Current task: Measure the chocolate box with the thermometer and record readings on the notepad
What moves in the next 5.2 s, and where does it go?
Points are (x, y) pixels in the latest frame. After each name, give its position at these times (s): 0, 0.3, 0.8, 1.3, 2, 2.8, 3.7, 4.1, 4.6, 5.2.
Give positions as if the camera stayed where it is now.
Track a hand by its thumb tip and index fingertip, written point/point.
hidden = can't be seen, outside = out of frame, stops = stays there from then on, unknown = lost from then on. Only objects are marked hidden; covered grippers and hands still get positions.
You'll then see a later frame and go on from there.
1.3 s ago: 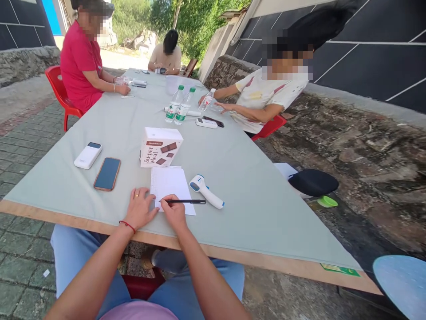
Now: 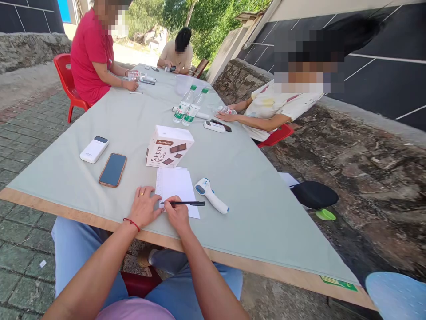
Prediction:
black pen: (183, 204) (184, 203) (186, 203) (187, 202) (190, 203) (191, 203) (190, 203) (202, 207) (202, 173) (202, 173)
left hand: (161, 209)/(161, 200) (161, 209)/(161, 200) (161, 208)/(161, 200) (160, 208)/(160, 200) (160, 209)/(160, 199) (160, 208)/(160, 199) (160, 208)/(160, 199) (159, 208)/(160, 199) (155, 205)/(156, 199) (159, 155)/(150, 143)
right hand: (166, 201)/(166, 205) (166, 202)/(166, 205) (166, 202)/(166, 205) (166, 202)/(165, 205) (169, 201)/(168, 204) (169, 201)/(168, 204) (169, 201)/(169, 204) (178, 198)/(176, 200) (186, 184)/(188, 177) (204, 198)/(205, 194)

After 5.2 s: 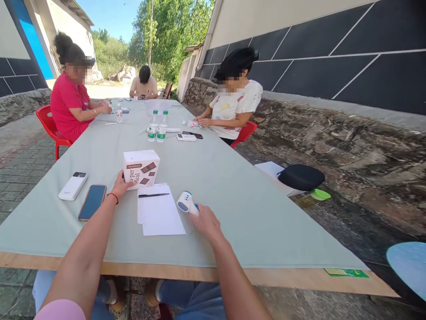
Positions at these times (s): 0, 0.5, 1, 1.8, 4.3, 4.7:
white chocolate box: (141, 169) (135, 207) (138, 210) (139, 210) (142, 169) (142, 169)
white and blue infrared thermometer: (188, 204) (171, 240) (153, 248) (154, 251) (179, 221) (179, 221)
left hand: (137, 181)/(129, 170) (127, 216)/(123, 208) (129, 222)/(128, 211) (128, 222)/(128, 212) (147, 240)/(148, 231) (147, 239)/(148, 235)
right hand: (191, 214)/(192, 209) (165, 248)/(160, 253) (148, 248)/(147, 259) (146, 253)/(146, 263) unknown

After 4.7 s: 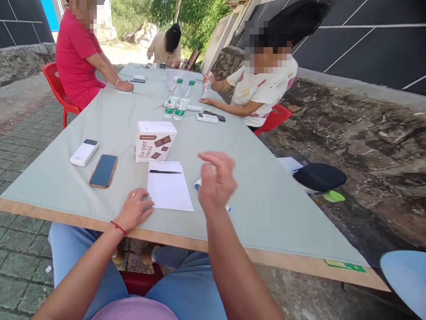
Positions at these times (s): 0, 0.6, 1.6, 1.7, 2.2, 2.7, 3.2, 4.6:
black pen: (166, 172) (183, 188) (171, 203) (171, 203) (171, 203) (171, 203) (172, 202) (173, 194)
right hand: (182, 167)/(182, 158) (170, 186)/(170, 186) (157, 202)/(158, 205) (157, 202)/(158, 205) (158, 202)/(159, 205) (159, 203)/(160, 206) (160, 202)/(160, 205) (176, 185)/(174, 179)

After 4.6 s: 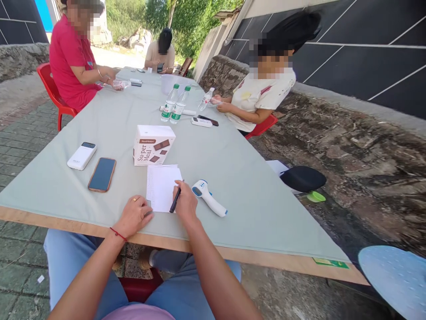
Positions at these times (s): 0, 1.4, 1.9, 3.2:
white chocolate box: (153, 145) (145, 139) (151, 172) (152, 173)
white and blue infrared thermometer: (208, 197) (190, 187) (169, 200) (163, 180)
black pen: (176, 197) (188, 174) stops
left hand: (152, 214)/(151, 214) (140, 150)/(128, 142) (138, 179)/(134, 172) (142, 180)/(138, 174)
right hand: (177, 187)/(174, 182) (180, 193)/(180, 187) (161, 205)/(158, 212) (154, 184)/(154, 192)

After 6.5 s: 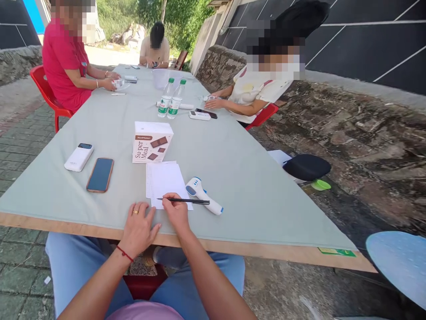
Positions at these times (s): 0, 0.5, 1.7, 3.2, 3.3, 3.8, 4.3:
black pen: (183, 200) (179, 205) stops
right hand: (163, 199)/(163, 199) (160, 204)/(160, 208) stops

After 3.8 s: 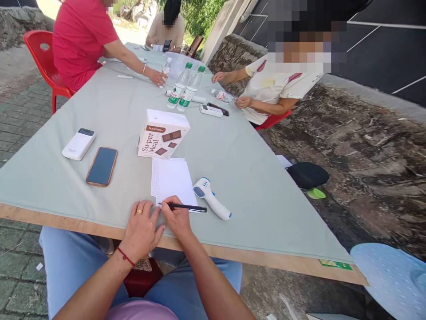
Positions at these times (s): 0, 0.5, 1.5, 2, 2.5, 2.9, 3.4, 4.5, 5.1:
white chocolate box: (163, 133) (163, 133) (163, 133) (163, 133) (163, 133) (163, 133) (163, 133) (145, 117) (165, 193)
white and blue infrared thermometer: (211, 197) (211, 197) (211, 197) (211, 197) (211, 197) (211, 197) (211, 197) (212, 206) (175, 217)
black pen: (183, 206) (184, 206) (185, 206) (185, 206) (186, 206) (197, 216) (183, 169) (183, 169) hidden
left hand: (162, 224)/(161, 210) (162, 224)/(160, 209) (162, 224)/(160, 208) (162, 224)/(160, 209) (162, 224)/(160, 209) (160, 223)/(161, 211) (156, 222)/(157, 211) (139, 135)/(127, 125) (142, 192)/(137, 180)
right hand: (164, 204)/(164, 207) (164, 203)/(164, 207) (165, 203)/(164, 207) (165, 204)/(165, 207) (166, 203)/(166, 206) (182, 195)/(177, 191) (183, 177)/(185, 167) (198, 211)/(192, 212) (163, 219)/(156, 218)

